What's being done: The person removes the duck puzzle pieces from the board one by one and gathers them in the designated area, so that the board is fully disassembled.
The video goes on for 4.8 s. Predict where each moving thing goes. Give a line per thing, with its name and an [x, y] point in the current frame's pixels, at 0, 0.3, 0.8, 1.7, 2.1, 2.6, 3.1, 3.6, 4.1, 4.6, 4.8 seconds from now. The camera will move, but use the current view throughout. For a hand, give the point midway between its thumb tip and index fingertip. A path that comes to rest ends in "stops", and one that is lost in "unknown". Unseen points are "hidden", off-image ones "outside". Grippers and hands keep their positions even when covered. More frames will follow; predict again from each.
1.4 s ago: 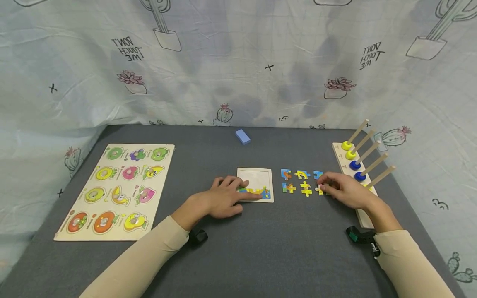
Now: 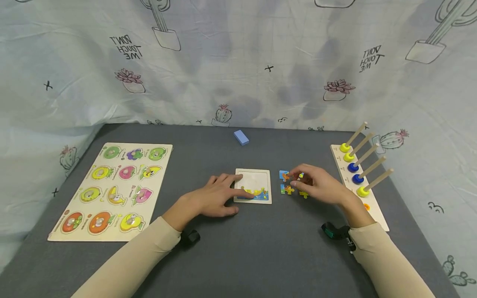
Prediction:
blue and green corner jigsaw piece: [241, 194] [241, 194] [241, 194] [241, 194] [241, 194] [241, 194] [241, 194] [244, 193] [246, 192] [252, 188] [255, 187]
left hand: [242, 204] [242, 203] [239, 191] stops
right hand: [289, 182] [272, 183] [252, 187] [241, 194] [240, 193] [240, 195] [240, 194] [243, 194] [244, 191] [251, 187] [255, 185]

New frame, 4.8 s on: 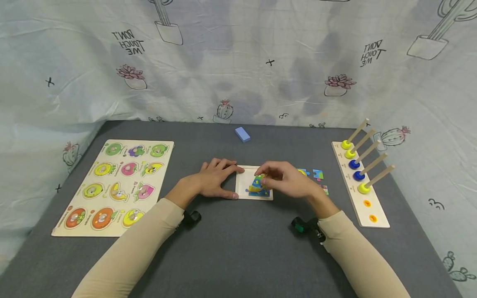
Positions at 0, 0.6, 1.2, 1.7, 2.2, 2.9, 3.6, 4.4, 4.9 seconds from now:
blue and green corner jigsaw piece: [257, 182] [269, 178] [279, 185] [286, 191] [288, 196] [289, 200] stops
right hand: [257, 180] [268, 178] [277, 183] [284, 189] [285, 194] [287, 196] [288, 198] [288, 195] [273, 188]

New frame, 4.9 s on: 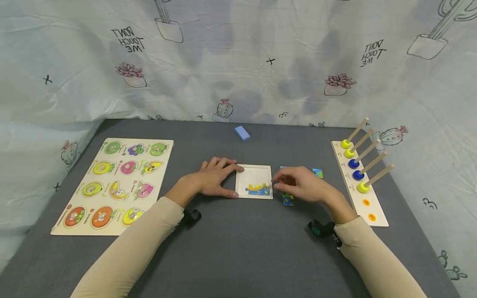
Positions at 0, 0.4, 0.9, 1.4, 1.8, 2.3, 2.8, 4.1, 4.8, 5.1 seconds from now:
yellow and blue edge jigsaw piece: [253, 190] [253, 190] [253, 190] [253, 190] [253, 190] [252, 190] [252, 189] [257, 181] [270, 182] [279, 184]
right hand: [272, 187] [262, 185] [253, 186] [248, 189] [248, 191] [246, 192] [247, 191] [254, 182] [269, 181] [276, 184]

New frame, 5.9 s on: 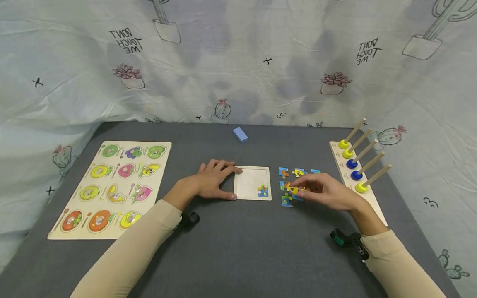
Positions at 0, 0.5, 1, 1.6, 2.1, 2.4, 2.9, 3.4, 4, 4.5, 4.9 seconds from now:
yellow and blue edge jigsaw piece: [296, 193] [303, 199] [306, 202] stops
right hand: [295, 192] [301, 197] [303, 201] [304, 200] [303, 199] [298, 197] [282, 190] [269, 185] [259, 184] [258, 187] [257, 188]

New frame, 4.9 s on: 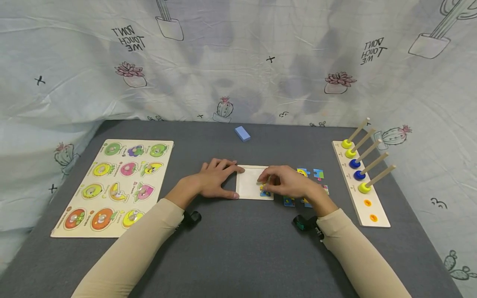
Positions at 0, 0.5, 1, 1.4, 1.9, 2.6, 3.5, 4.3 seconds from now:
blue and yellow corner jigsaw piece: [265, 191] [265, 188] [266, 186] [271, 184] [281, 180] [299, 186] [321, 198] [327, 202]
right hand: [259, 187] [258, 193] [260, 189] [266, 187] [275, 186] [294, 190] [316, 196] [320, 201]

